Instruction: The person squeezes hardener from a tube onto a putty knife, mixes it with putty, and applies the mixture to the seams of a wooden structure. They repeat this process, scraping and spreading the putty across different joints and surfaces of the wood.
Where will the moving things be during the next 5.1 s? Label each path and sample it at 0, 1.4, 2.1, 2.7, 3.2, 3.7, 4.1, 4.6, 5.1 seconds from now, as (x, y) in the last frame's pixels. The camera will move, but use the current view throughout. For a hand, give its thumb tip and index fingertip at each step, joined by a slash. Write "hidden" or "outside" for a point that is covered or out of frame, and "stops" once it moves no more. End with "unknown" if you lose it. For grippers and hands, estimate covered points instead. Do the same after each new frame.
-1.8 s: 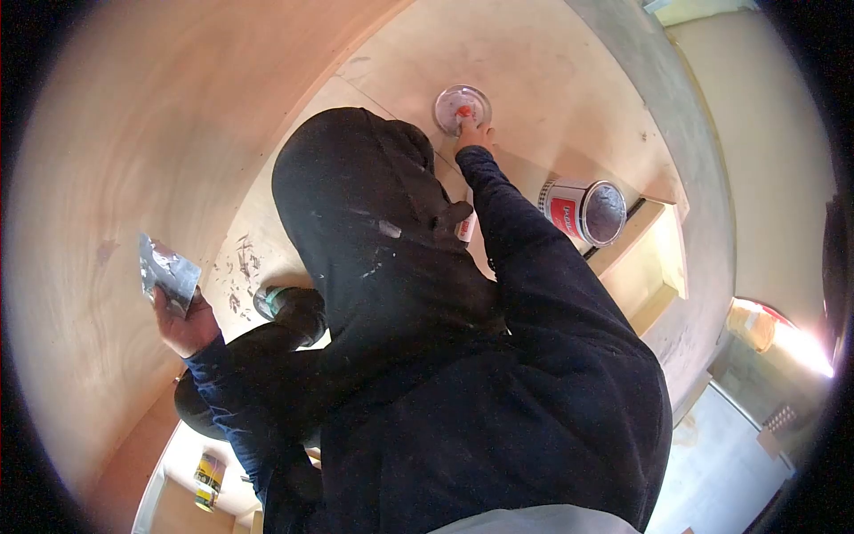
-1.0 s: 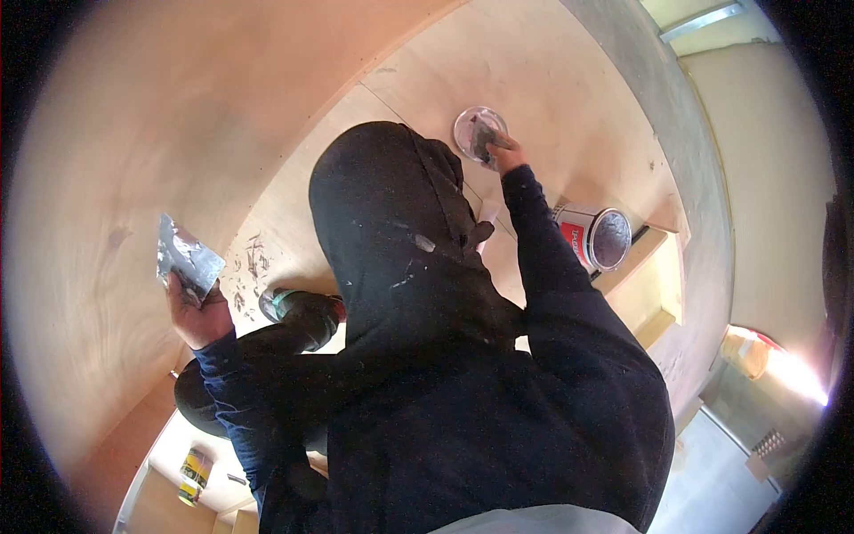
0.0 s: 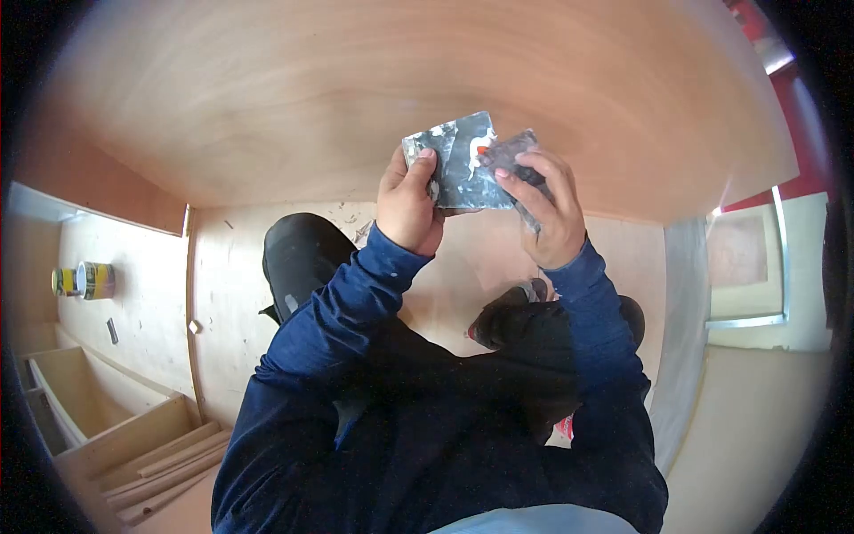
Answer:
wide steel putty knife: (456, 163) (447, 158) (451, 163) (442, 157) (444, 151) (437, 151) (435, 149) (445, 152) (428, 146)
smaller dark stained putty knife: (515, 166) (516, 153) (500, 171) (503, 168) (527, 151) (496, 163) (492, 169) (519, 153) (495, 162)
left hand: (427, 151)/(443, 138) (423, 147)/(431, 139) (437, 157)/(437, 149) (420, 152)/(422, 145) (423, 148)/(416, 143) (411, 143)/(419, 132) (411, 141)/(415, 134) (421, 143)/(420, 140) (398, 137)/(402, 124)
right hand: (529, 199)/(505, 174) (526, 194)/(507, 164) (528, 198)/(501, 173) (519, 196)/(498, 171) (545, 179)/(526, 144) (513, 192)/(493, 164) (521, 194)/(493, 164) (547, 184)/(525, 148) (504, 191)/(485, 165)

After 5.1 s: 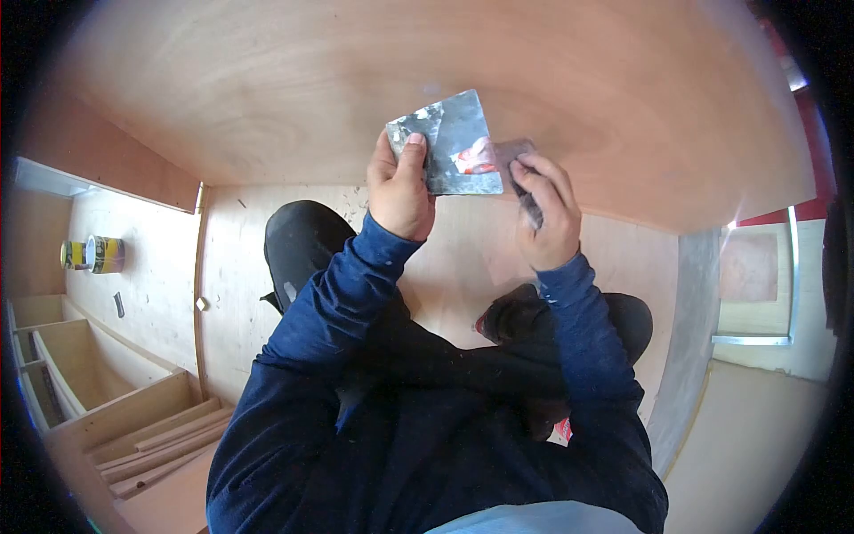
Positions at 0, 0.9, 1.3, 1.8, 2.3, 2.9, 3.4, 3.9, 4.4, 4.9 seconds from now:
wide steel putty knife: (447, 146) (468, 143) (442, 134) (459, 146) (458, 153) (459, 150) (468, 155) (442, 138) (452, 149) (444, 129)
smaller dark stained putty knife: (516, 171) (522, 166) (525, 165) (527, 164) (515, 167) (512, 174) (499, 184) (537, 167) (523, 171) (472, 208)
left hand: (417, 134)/(422, 121) (451, 145)/(443, 136) (402, 118)/(410, 112) (437, 136)/(442, 126) (437, 144)/(444, 130) (440, 143)/(446, 130) (450, 161)/(443, 150) (408, 136)/(415, 125) (425, 138)/(431, 125) (415, 138)/(404, 128)
right hand: (522, 201)/(506, 174) (548, 199)/(529, 167) (542, 192)/(530, 158) (543, 198)/(525, 170) (525, 197)/(509, 175) (526, 204)/(513, 179) (528, 219)/(502, 184) (552, 199)/(542, 164) (538, 204)/(522, 180) (506, 235)/(480, 201)

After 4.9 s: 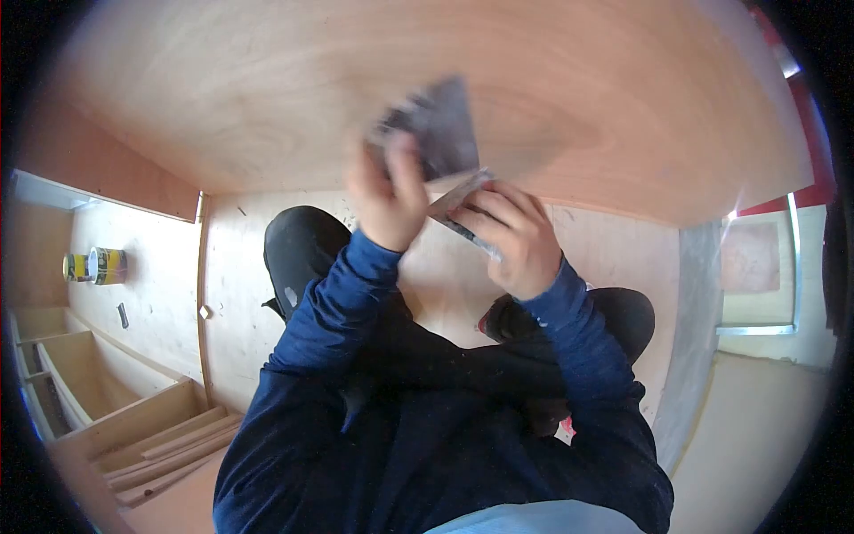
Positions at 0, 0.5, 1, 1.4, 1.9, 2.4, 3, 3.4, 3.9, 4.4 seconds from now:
wide steel putty knife: (431, 129) (431, 138) (437, 149) (462, 157) (440, 148) (439, 150) (450, 141) (447, 144) (470, 163) (414, 138)
smaller dark stained putty knife: (463, 207) (524, 167) (495, 168) (508, 165) (508, 178) (494, 175) (476, 189) (494, 152) (548, 173) (527, 199)
left hand: (403, 139)/(392, 130) (400, 129)/(409, 118) (416, 146)/(422, 132) (451, 162)/(437, 149) (411, 140)/(420, 130) (418, 141)/(429, 134) (429, 147)/(418, 136) (420, 136)/(429, 123) (441, 157)/(445, 142) (386, 142)/(391, 135)
right hand: (499, 232)/(471, 199) (532, 191)/(520, 163) (512, 199)/(485, 168) (533, 197)/(508, 161) (515, 207)/(503, 173) (519, 210)/(486, 175) (502, 216)/(475, 186) (498, 186)/(495, 147) (534, 189)/(538, 170) (534, 231)/(520, 193)

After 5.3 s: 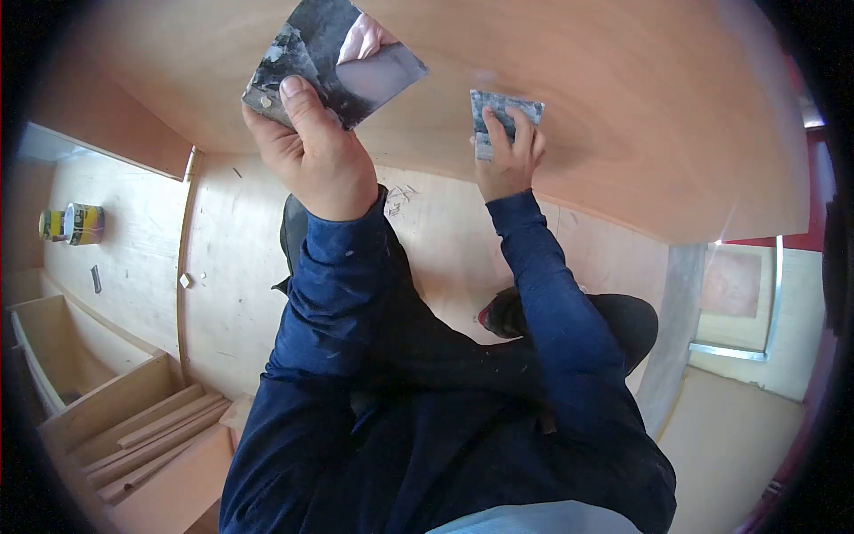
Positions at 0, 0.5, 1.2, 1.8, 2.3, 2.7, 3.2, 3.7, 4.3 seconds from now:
wide steel putty knife: (334, 63) (338, 68) (393, 82) (377, 73) (402, 84) (480, 113) (505, 126) (449, 117) (449, 118)
smaller dark stained putty knife: (503, 117) (487, 100) (470, 111) (488, 90) (489, 139) (550, 145) (574, 182) (770, 142) (790, 129)
left hand: (288, 85)/(285, 68) (294, 84)/(287, 69) (356, 72)/(363, 61) (331, 78)/(341, 61) (362, 82)/(368, 67) (446, 106)/(453, 94) (482, 125)/(483, 109) (412, 113)/(415, 100) (416, 111)/(421, 100)
right hand: (479, 140)/(483, 112) (462, 121)/(469, 92) (487, 129)/(477, 91) (463, 106)/(486, 80) (482, 153)/(482, 124) (554, 182)/(560, 140) (580, 233)/(571, 192) (770, 152)/(775, 137) (782, 129)/(782, 115)

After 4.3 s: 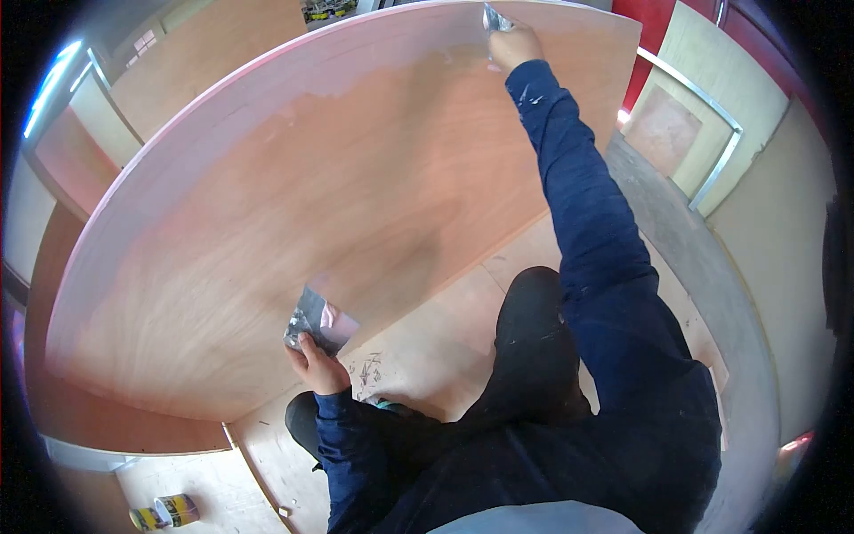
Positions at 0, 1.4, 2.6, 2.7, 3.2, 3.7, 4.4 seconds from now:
wide steel putty knife: (322, 320) (336, 310) (335, 314) (334, 315) (328, 319) (334, 316) (337, 311)
smaller dark stained putty knife: (495, 21) (402, 48) (367, 90) (363, 90) (361, 53) (440, 37) (343, 274)
left hand: (302, 335)/(300, 326) (318, 319)/(316, 309) (314, 323)/(311, 313) (314, 325)/(311, 315) (310, 331)/(308, 322) (315, 323)/(314, 313) (324, 323)/(326, 310)
right hand: (489, 35)/(482, 22) (411, 60)/(411, 43) (370, 108)/(359, 77) (381, 109)/(369, 72) (376, 83)/(354, 45) (442, 48)/(441, 23) (353, 293)/(340, 266)

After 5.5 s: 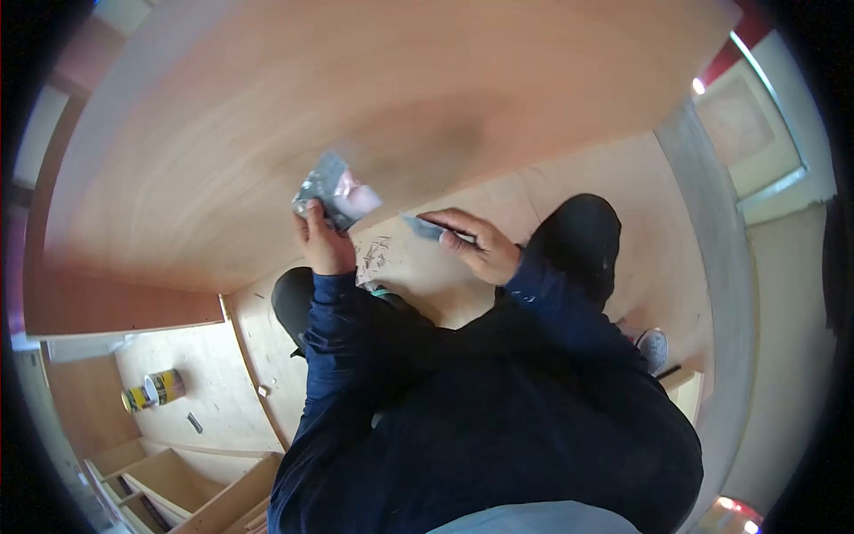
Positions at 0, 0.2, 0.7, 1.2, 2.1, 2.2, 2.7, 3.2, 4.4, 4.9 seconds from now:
wide steel putty knife: (336, 191) (335, 193) (419, 169) (399, 78) (403, 85) (367, 61) (334, 99) (340, 101) stops
smaller dark stained putty knife: (430, 228) (418, 259) (503, 185) (500, 172) (481, 139) (489, 144) (441, 220) (431, 204) (413, 200) (403, 217)
left hand: (312, 201)/(310, 191) (310, 199)/(308, 189) (390, 161)/(392, 148) (378, 91)/(387, 76) (370, 86)/(367, 74) (337, 67)/(333, 52) (338, 100)/(328, 86) (341, 100)/(335, 94) (340, 105)/(335, 97) (344, 109)/(333, 97)
right hand: (444, 240)/(429, 218) (436, 262)/(415, 250) (524, 207)/(498, 187) (506, 187)/(490, 162) (508, 142)/(476, 120) (501, 150)/(481, 130) (448, 222)/(447, 215) (432, 205)/(434, 200) (408, 200)/(417, 195) (399, 219)/(408, 214)

